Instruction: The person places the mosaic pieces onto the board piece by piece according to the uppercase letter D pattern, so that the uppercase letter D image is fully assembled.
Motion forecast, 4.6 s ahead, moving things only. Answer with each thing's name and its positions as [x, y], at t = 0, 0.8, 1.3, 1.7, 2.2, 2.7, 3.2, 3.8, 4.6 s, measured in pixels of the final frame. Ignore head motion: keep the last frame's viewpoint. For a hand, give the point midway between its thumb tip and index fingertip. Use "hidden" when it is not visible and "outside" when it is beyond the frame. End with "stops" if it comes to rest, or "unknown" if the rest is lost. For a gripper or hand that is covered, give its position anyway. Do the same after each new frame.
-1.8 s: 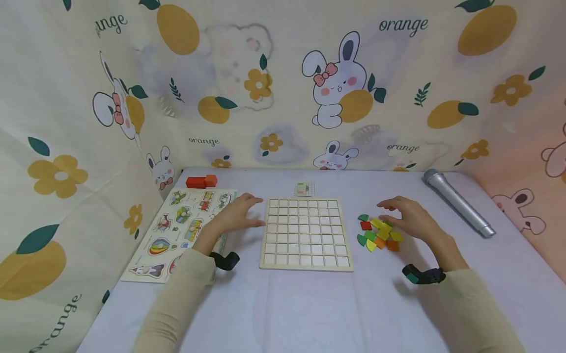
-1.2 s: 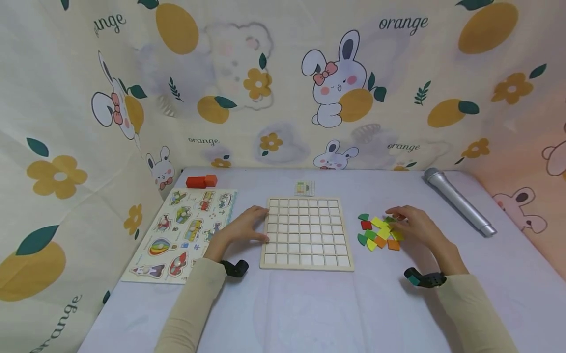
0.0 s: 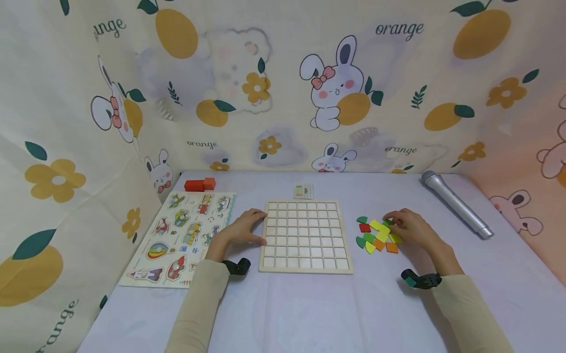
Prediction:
light green square tile: [387, 224] [389, 220] [332, 211] [298, 211] [284, 215] stops
right hand: [391, 224] [391, 221] [336, 210] [302, 210] [288, 215] [287, 215] [288, 215] [311, 207] [368, 232]

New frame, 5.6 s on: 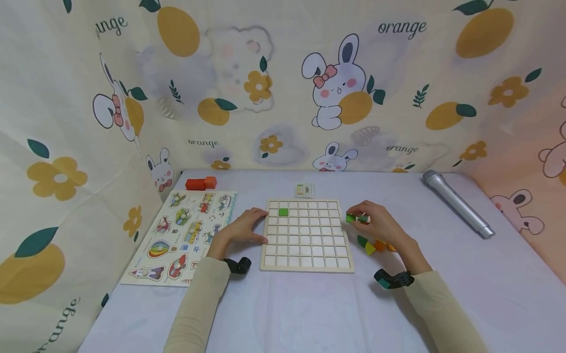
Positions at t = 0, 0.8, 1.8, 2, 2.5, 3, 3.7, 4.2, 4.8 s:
light green square tile: [351, 218] [300, 212] [291, 211] stops
yellow mosaic tile: [377, 224] [377, 224] [377, 224] [377, 224] [377, 224] [377, 224] [377, 224] [375, 221] [326, 213]
right hand: [354, 219] [304, 210] [298, 213] [299, 213] [315, 207] [357, 212] [376, 222] [378, 223] [330, 213]

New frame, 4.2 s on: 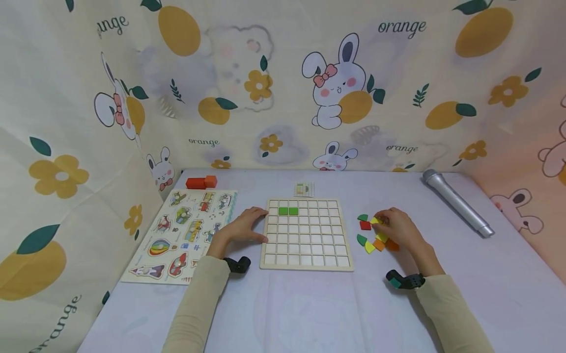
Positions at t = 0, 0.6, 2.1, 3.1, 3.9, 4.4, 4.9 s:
yellow mosaic tile: [375, 221] [326, 212] [303, 211] stops
dark green quarter-circle tile: [363, 218] [363, 218] [363, 218] [363, 218] [362, 217] [357, 214] [322, 215]
right hand: [378, 222] [330, 212] [317, 206] [372, 215] [365, 217] [363, 211] [329, 213]

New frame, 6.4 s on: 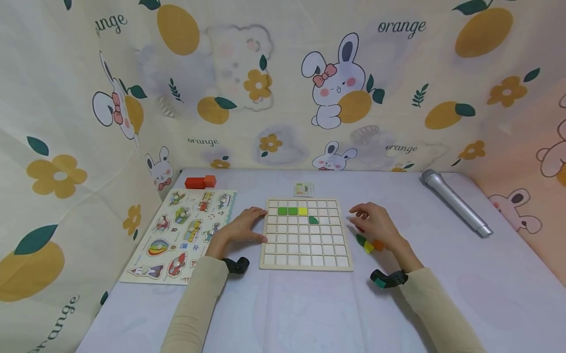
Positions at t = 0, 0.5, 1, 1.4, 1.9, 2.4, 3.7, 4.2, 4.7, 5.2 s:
red square tile: [362, 226] [361, 226] [331, 224] [315, 230] stops
dark green quarter-circle tile: [361, 240] [361, 240] [361, 240] [361, 240] [361, 240] [361, 240] [320, 239] [315, 239] stops
right hand: [355, 216] [363, 227] [336, 225] [319, 231] [320, 230] [350, 224] [324, 241] stops

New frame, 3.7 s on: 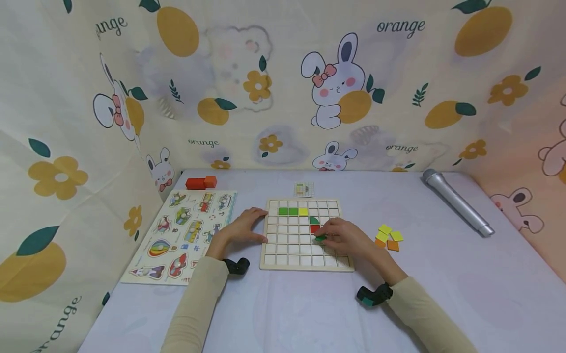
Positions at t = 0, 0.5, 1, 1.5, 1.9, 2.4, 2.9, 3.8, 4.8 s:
yellow quarter-circle tile: [370, 248] [370, 248] [370, 248] [370, 248] [370, 248] [370, 248] [370, 247] [319, 246] [304, 249]
right hand: [324, 241] [325, 243] [321, 242] [321, 241] [324, 237] [365, 229] [373, 247] [328, 246] [311, 251]

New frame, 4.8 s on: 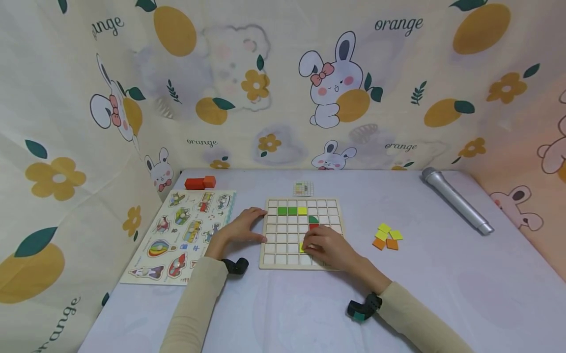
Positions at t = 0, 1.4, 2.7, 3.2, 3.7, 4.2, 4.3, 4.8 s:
orange square tile: [378, 243] [378, 244] [314, 246] [293, 248] stops
right hand: [310, 251] [381, 246] [318, 248] [298, 251] [298, 251] [317, 242] [328, 240] [385, 239]

